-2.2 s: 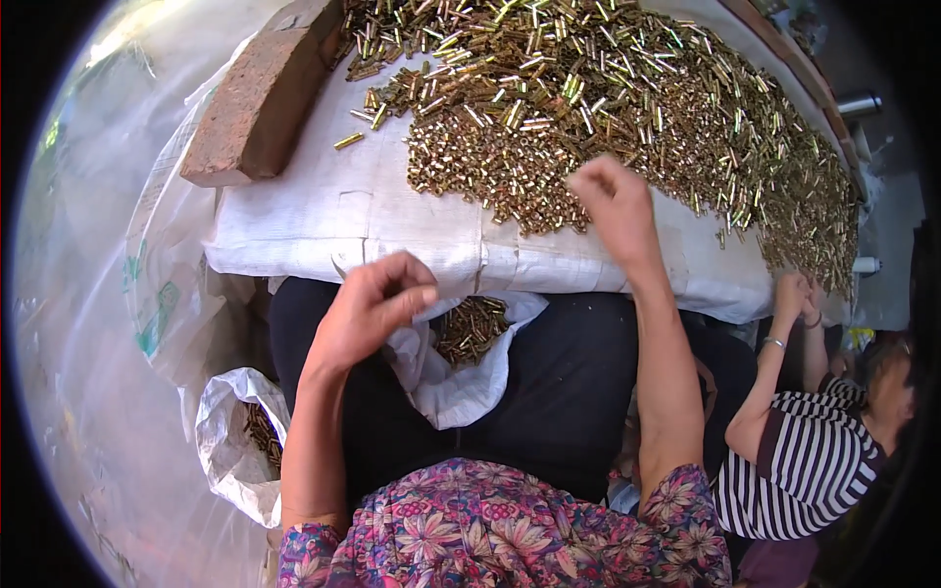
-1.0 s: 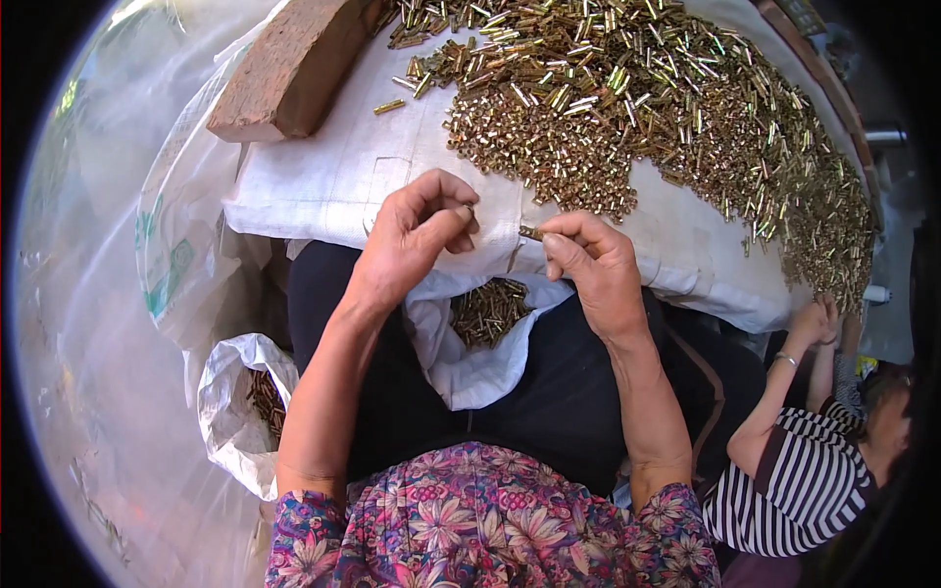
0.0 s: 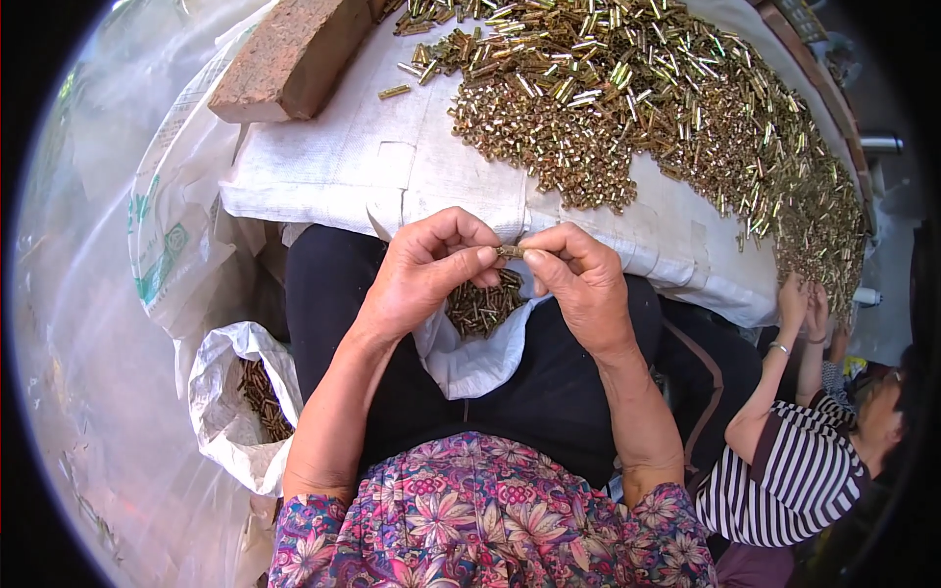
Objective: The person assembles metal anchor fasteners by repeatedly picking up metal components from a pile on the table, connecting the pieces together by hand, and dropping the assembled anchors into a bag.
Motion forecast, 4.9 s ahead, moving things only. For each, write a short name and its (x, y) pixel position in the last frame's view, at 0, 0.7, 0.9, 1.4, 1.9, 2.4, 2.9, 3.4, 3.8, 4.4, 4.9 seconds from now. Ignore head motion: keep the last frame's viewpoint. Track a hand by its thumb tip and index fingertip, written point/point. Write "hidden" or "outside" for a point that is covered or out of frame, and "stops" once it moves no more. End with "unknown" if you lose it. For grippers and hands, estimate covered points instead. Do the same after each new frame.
brass anchor sleeve: (512, 253) (527, 323) (528, 325) hidden hidden hidden hidden hidden hidden hidden hidden
brass anchor sleeve: hidden hidden hidden hidden (624, 116) (597, 192) (543, 231) (542, 252) (544, 282) hidden hidden
small metal cone plug: hidden hidden hidden hidden hidden (469, 152) (521, 229) (524, 253) hidden hidden hidden
left hand: (489, 250)/(494, 247) (503, 340)/(510, 329) (503, 336)/(515, 325) (460, 230)/(455, 223) (445, 119)/(449, 108) (466, 156)/(460, 156) (511, 226)/(513, 224) (518, 249)/(513, 248) (521, 278)/(538, 276) (491, 239)/(484, 230) (458, 139)/(449, 129)
right hand: (531, 256)/(525, 252) (544, 316)/(536, 324) (545, 315)/(535, 326) (613, 145)/(621, 146) (624, 115)/(627, 114) (616, 188)/(605, 175) (572, 229)/(563, 223) (566, 253)/(559, 249) (564, 280)/(553, 275) (612, 112)/(614, 98) (612, 134)/(607, 127)

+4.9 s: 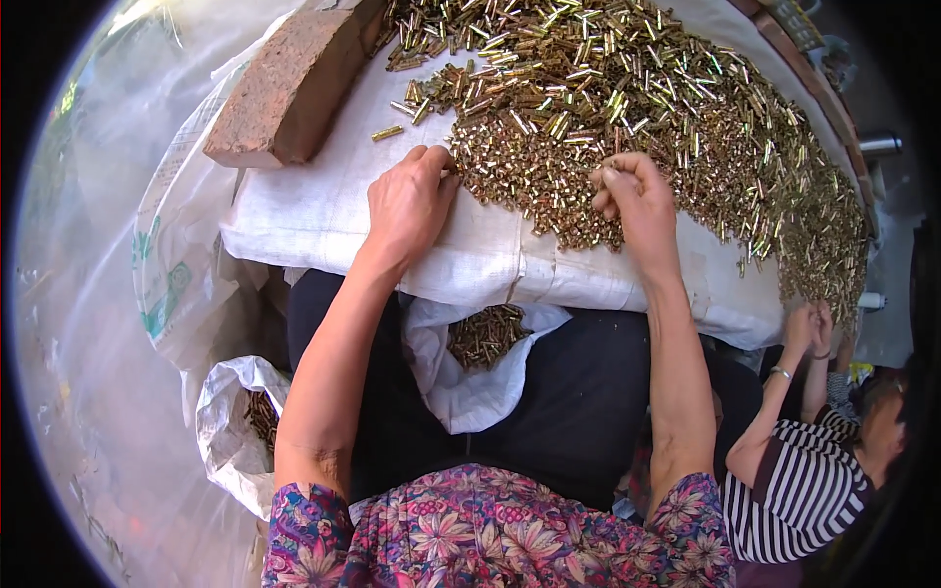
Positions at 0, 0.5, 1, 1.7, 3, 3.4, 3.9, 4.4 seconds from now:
brass anchor sleeve: (600, 173) (557, 262) (534, 298) (537, 306) hidden hidden hidden hidden
small metal cone plug: hidden (463, 212) (522, 292) (525, 299) hidden hidden hidden hidden
brass anchor sleeve: hidden hidden hidden hidden hidden hidden (565, 225) (536, 275)
small metal cone plug: hidden hidden hidden hidden hidden hidden (479, 225) (518, 279)
left hand: (452, 181)/(443, 170) (458, 210)/(455, 211) (513, 292)/(515, 286) (516, 288)/(519, 295) (435, 216)/(429, 206) (461, 184)/(449, 178) (474, 222)/(478, 223) (507, 279)/(513, 270)
right hand: (607, 171)/(602, 163) (567, 272)/(563, 259) (548, 305)/(537, 289) (547, 318)/(547, 305) (598, 175)/(592, 162) (582, 170)/(585, 162) (583, 214)/(581, 207) (561, 272)/(559, 265)

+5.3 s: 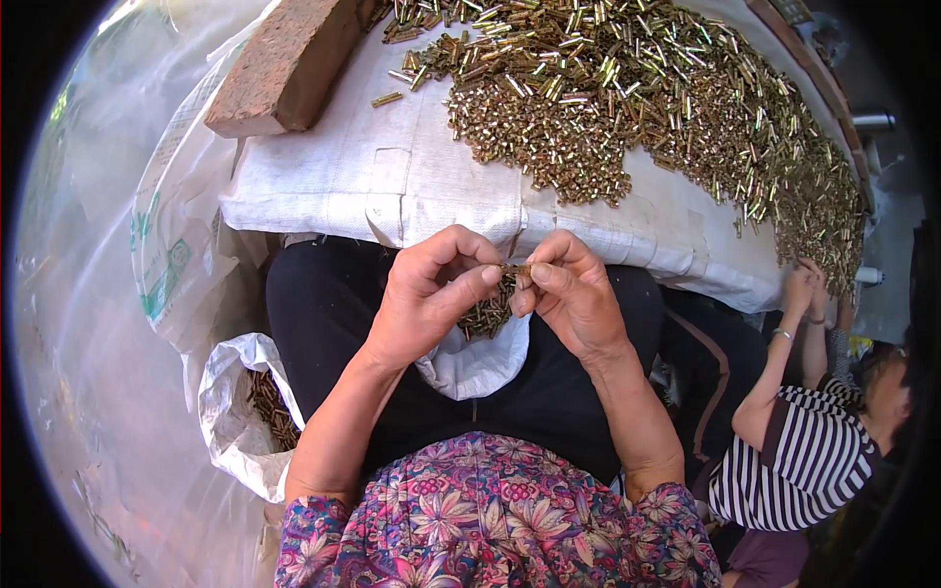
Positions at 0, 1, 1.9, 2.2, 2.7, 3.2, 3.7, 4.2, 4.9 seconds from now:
brass anchor sleeve: (518, 272) (525, 276) (517, 325) hidden hidden hidden hidden hidden hidden
brass anchor sleeve: hidden hidden hidden hidden (561, 89) (513, 203) (527, 235) (514, 236) (512, 244)
small metal cone plug: hidden hidden hidden hidden hidden (487, 203) (488, 228) (496, 236) (496, 240)
left hand: (494, 271)/(492, 267) (503, 278)/(500, 269) (499, 334)/(504, 315) (432, 166)/(422, 159) (463, 146)/(451, 136) (479, 206)/(481, 210) (476, 226)/(481, 221) (485, 233)/(489, 230) (488, 241)/(492, 238)
right hand: (542, 263)/(538, 264) (543, 275)/(544, 276) (539, 324)/(537, 320) (567, 92)/(576, 95) (554, 90)/(566, 83) (537, 202)/(532, 194) (549, 217)/(544, 215) (543, 223)/(539, 229) unknown

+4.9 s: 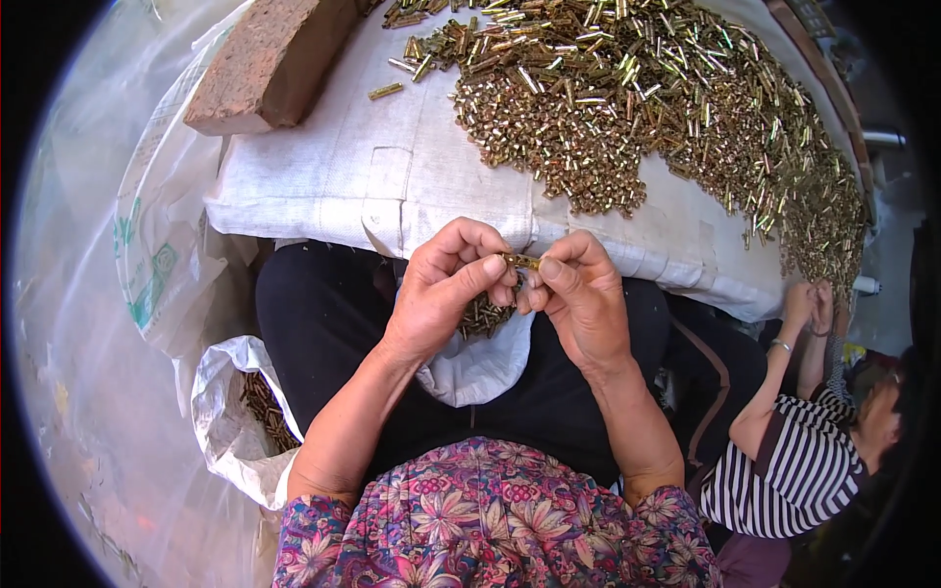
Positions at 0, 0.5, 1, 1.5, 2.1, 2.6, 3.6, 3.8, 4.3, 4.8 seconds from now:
brass anchor sleeve: (523, 262) (523, 267) (524, 276) (526, 324) hidden hidden hidden hidden hidden hidden
brass anchor sleeve: hidden hidden hidden hidden hidden hidden (556, 187) (552, 220) (529, 253) (534, 282)
small metal cone plug: hidden hidden hidden hidden hidden hidden (484, 184) (510, 216) (516, 248) hidden
left hand: (498, 258)/(502, 254) (496, 257)/(506, 254) (501, 269)/(504, 267) (512, 330)/(514, 319) (443, 164)/(440, 149) (466, 131)/(455, 120) (480, 185)/(480, 184) (502, 211)/(507, 209) (509, 242)/(510, 244) (520, 273)/(523, 273)

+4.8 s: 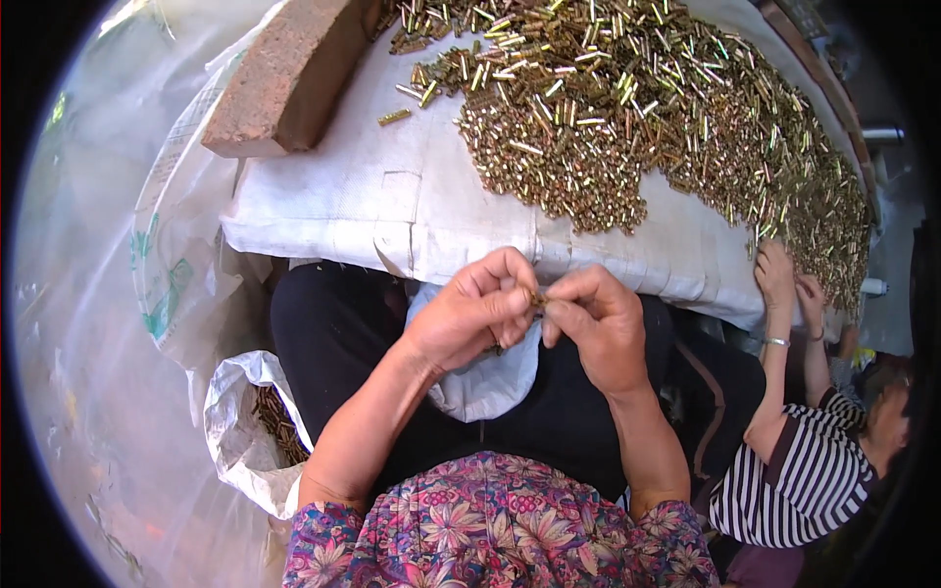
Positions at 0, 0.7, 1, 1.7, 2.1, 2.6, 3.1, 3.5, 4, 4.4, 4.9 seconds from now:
brass anchor sleeve: (525, 147) (525, 147) (528, 147) (550, 199) (529, 231) (517, 258) (521, 270) (526, 334) hidden hidden hidden
left hand: (522, 290)/(526, 290) (434, 158)/(437, 146) (448, 131)/(452, 118) (465, 141)/(452, 126) (438, 153)/(433, 144) (496, 256)/(499, 250) (504, 269)/(500, 266) (514, 345)/(506, 328) (442, 162)/(447, 146) (456, 113)/(463, 108) (459, 116)/(454, 106)
right hand: (549, 304)/(554, 297) (571, 282)/(570, 280) (544, 156)/(549, 149) (553, 202)/(556, 198) (544, 240)/(541, 239) (539, 269)/(534, 264) (541, 273)/(536, 273) (541, 323)/(537, 328) (541, 322)/(539, 318) (509, 102)/(510, 99) (499, 103)/(491, 95)

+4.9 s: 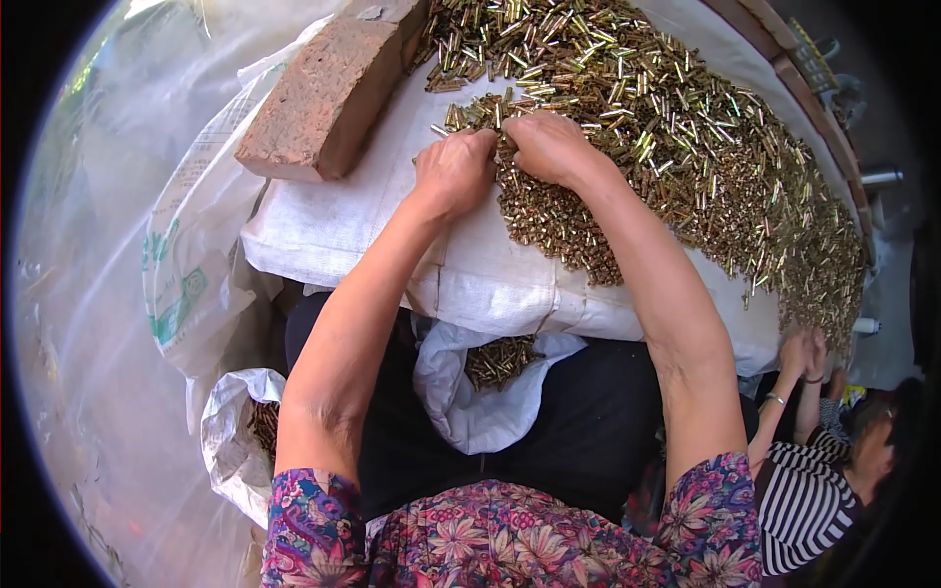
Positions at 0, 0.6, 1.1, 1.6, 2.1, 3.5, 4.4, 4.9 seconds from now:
brass anchor sleeve: hidden hidden hidden hidden (549, 262) (552, 333) hidden hidden
small metal cone plug: hidden hidden hidden (485, 237) (535, 268) hidden hidden hidden
brass anchor sleeve: hidden hidden hidden hidden (559, 283) (557, 354) (540, 380) (556, 334)
left hand: (489, 162)/(484, 151) (462, 196)/(461, 197) (467, 223)/(465, 224) (480, 236)/(481, 240) (525, 263)/(528, 262) (535, 326)/(532, 327) (475, 178)/(463, 171) (459, 236)/(460, 238)
right hand: (526, 152)/(519, 143) (513, 175)/(512, 158) (522, 204)/(521, 183) (550, 203)/(553, 203) (572, 262)/(572, 251) (573, 321)/(570, 321) (549, 370)/(545, 367) (578, 334)/(569, 326)

